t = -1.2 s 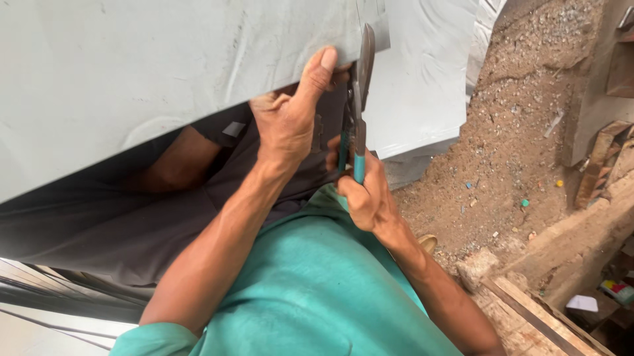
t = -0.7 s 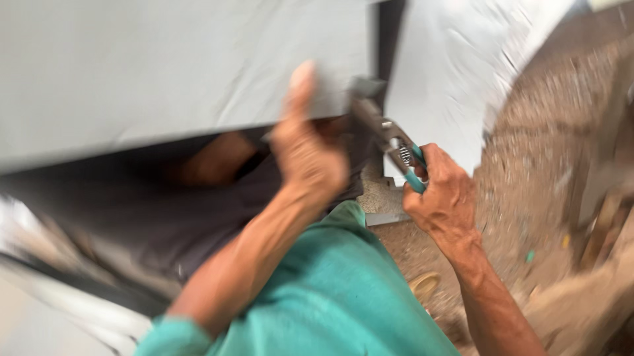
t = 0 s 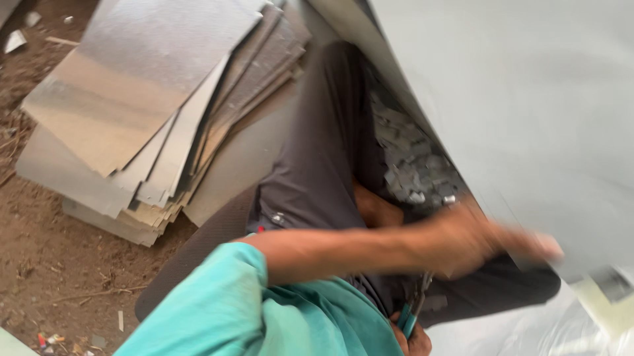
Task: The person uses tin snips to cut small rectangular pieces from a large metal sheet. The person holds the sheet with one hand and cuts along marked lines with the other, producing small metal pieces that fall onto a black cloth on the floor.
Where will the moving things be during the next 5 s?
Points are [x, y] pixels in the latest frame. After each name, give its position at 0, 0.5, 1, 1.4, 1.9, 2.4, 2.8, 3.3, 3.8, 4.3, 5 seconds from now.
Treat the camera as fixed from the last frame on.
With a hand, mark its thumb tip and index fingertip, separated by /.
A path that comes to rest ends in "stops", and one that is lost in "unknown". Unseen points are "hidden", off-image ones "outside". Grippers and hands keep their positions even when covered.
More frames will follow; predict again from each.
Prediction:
tin snips with teal handles: [418, 297] [424, 277] [415, 282] [407, 254] [402, 234] [392, 234] [456, 325] [429, 330] [435, 324] [418, 322] [423, 313]
large gray metal sheet: [525, 119] [519, 64] [540, 89] [540, 168] [500, 187] [495, 189] [397, 185] [405, 196] [388, 168] [453, 190] [530, 272]
left hand: [526, 237]/[537, 235] outside outside [391, 171]/[395, 165] [389, 179]/[392, 174] [407, 109]/[388, 133] [464, 268]/[461, 270] [450, 286]/[445, 281] [489, 266]/[466, 277] [370, 137]/[376, 155] [436, 242]/[436, 238]
right hand: [395, 316]/[395, 311] [401, 303]/[399, 301] [393, 321]/[394, 314] [395, 320]/[381, 283] [392, 294]/[382, 266] [390, 283]/[382, 278] outside/[412, 325] outside/[396, 334] outside outside/[399, 351] outside/[394, 330]

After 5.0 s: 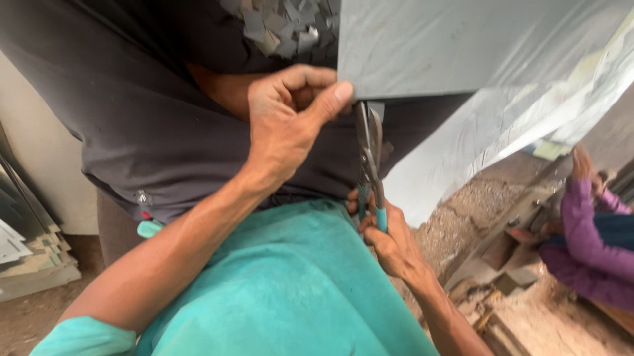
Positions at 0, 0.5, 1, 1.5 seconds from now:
tin snips with teal handles: [371, 166] [370, 140] [366, 169] [415, 177]
large gray metal sheet: [471, 45] [461, 59] [381, 54] [363, 35]
left hand: [343, 92]/[343, 84] [340, 81]/[338, 84] [337, 57]/[330, 95] [439, 123]/[428, 118]
right hand: [366, 228]/[351, 196] [373, 200]/[359, 188] [381, 218]/[363, 195] [378, 220]/[372, 184]

